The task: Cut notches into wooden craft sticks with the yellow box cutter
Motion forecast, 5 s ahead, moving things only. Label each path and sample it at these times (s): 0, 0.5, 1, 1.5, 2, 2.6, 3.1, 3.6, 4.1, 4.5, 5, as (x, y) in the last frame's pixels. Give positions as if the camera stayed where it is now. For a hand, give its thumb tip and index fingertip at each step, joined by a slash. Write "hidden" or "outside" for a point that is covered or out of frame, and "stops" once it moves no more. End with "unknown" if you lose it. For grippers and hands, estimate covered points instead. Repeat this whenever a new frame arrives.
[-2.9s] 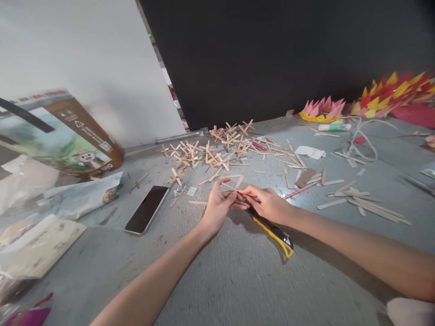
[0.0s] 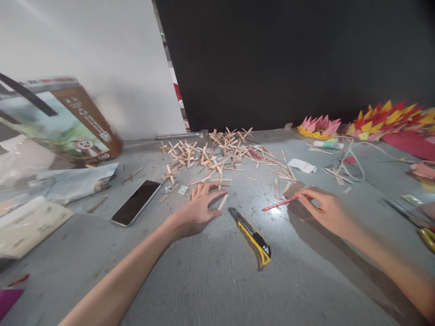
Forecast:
yellow and black box cutter: (252, 235) (252, 235) (247, 228) (257, 206) (270, 190) (265, 202) (264, 201) (264, 192) stops
pink pencil: (280, 204) (280, 204) (280, 204) (280, 204) (280, 204) (280, 204) (283, 205) (286, 205) (304, 171) (264, 208) (267, 213)
wooden craft stick: (222, 203) (216, 202) (210, 198) (206, 195) (215, 202) (228, 214) (233, 216) (233, 213) (234, 214) stops
left hand: (220, 212)/(228, 193) (219, 191)/(216, 185) (209, 180)/(205, 184) (203, 178)/(199, 183) (214, 182)/(209, 187) (225, 195)/(228, 199) (239, 225)/(241, 208) (239, 226)/(236, 202) (239, 226)/(240, 207) (241, 234)/(240, 205) (241, 233)/(239, 203)
right hand: (299, 197)/(295, 201) (300, 197)/(297, 200) (259, 259)/(244, 231) (265, 220)/(256, 211) (279, 202)/(273, 192) (271, 209)/(262, 201) (276, 205)/(268, 189) (285, 205)/(288, 206) (308, 180)/(294, 175) (261, 201)/(248, 210) (243, 212)/(239, 211)

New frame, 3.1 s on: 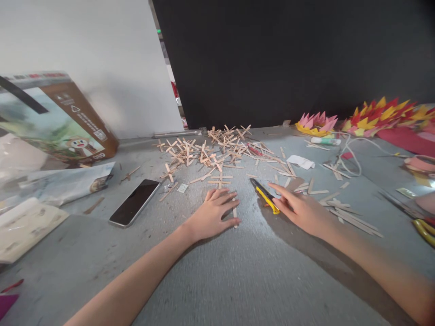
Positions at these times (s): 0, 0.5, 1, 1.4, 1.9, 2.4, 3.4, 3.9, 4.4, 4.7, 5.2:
yellow and black box cutter: (266, 197) (265, 187) stops
pink pencil: (286, 199) (288, 201) (306, 166) (269, 203) (270, 208) stops
left hand: (240, 222)/(242, 205) (241, 222)/(237, 199) (241, 223)/(241, 204) (243, 230)/(242, 202) stops
right hand: (277, 201)/(269, 185) (286, 200)/(288, 202) (309, 175)/(294, 170) (263, 197)/(250, 207) (245, 208)/(241, 207) (244, 209)/(250, 213) stops

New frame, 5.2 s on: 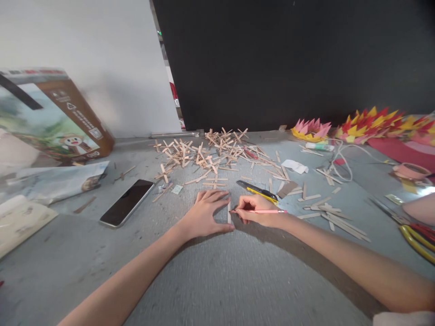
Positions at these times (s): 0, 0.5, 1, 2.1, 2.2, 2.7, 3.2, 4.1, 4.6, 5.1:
pink pencil: (258, 211) (258, 213) (259, 213) (267, 213) (265, 211) (265, 214) stops
left hand: (235, 232)/(234, 202) (235, 232)/(233, 203) (234, 231)/(234, 203) (228, 213)/(227, 217) (228, 214)/(227, 218) stops

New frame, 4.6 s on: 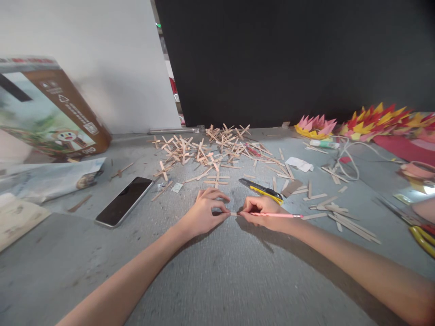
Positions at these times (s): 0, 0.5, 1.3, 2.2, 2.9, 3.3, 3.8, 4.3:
pink pencil: (270, 215) (271, 215) (270, 215) (272, 215) (272, 216) (272, 216) (278, 210) (263, 215)
wooden craft stick: (235, 214) (235, 214) (235, 214) (234, 214) (235, 214) (235, 214) (239, 221) (237, 224)
left hand: (230, 214)/(227, 218) (230, 214)/(226, 219) (230, 214)/(227, 218) (230, 214)/(226, 218) (230, 214)/(227, 218) (230, 214)/(227, 218) (229, 211)/(229, 216) (239, 223)/(231, 212)
right hand: (241, 216)/(249, 217) (241, 216)/(249, 217) (241, 216)/(248, 218) (240, 217)/(249, 218) (240, 215)/(249, 217) (241, 216)/(249, 217) (246, 206)/(251, 206) (268, 194)/(249, 190)

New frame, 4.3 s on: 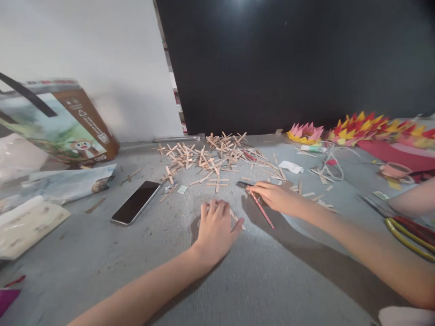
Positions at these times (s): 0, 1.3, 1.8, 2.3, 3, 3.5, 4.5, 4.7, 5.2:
yellow and black box cutter: (250, 187) hidden (254, 198) (253, 200) (241, 203) (239, 200) (263, 218) (261, 219) (266, 227)
wooden craft stick: (237, 219) (235, 208) (237, 208) (236, 209) (231, 212) (231, 212) (243, 206) (244, 206) (246, 209)
left hand: (238, 219)/(232, 209) (213, 202)/(227, 202) (225, 209)/(234, 211) (225, 208)/(234, 211) (210, 200)/(220, 193) (206, 201)/(210, 183) (246, 212)/(240, 195) (247, 217)/(243, 197) (245, 221)/(243, 197)

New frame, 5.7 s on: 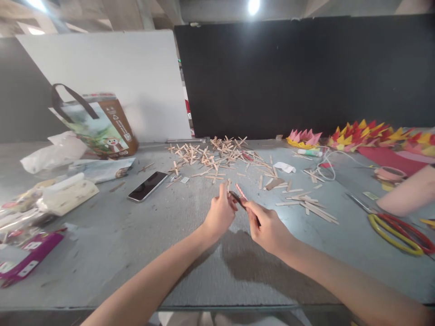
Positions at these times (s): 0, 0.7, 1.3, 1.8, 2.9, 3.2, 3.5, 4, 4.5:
yellow and black box cutter: (245, 206) (245, 204) (246, 204) (246, 203) (242, 205) (244, 203) (244, 203) (244, 203) (243, 198)
left hand: (230, 204)/(232, 183) (229, 202)/(232, 181) (231, 201)/(232, 180) (230, 200)/(233, 180) (227, 195)/(227, 177) (228, 191)/(230, 187) (228, 192)/(230, 186) (229, 192)/(230, 175) (226, 190)/(233, 180)
right hand: (251, 211)/(241, 208) (252, 211)/(241, 207) (252, 209)/(242, 206) (253, 210)/(243, 206) (242, 212)/(233, 197) (244, 208)/(235, 193) (244, 208)/(235, 194) (244, 209)/(238, 192) (244, 206)/(241, 188)

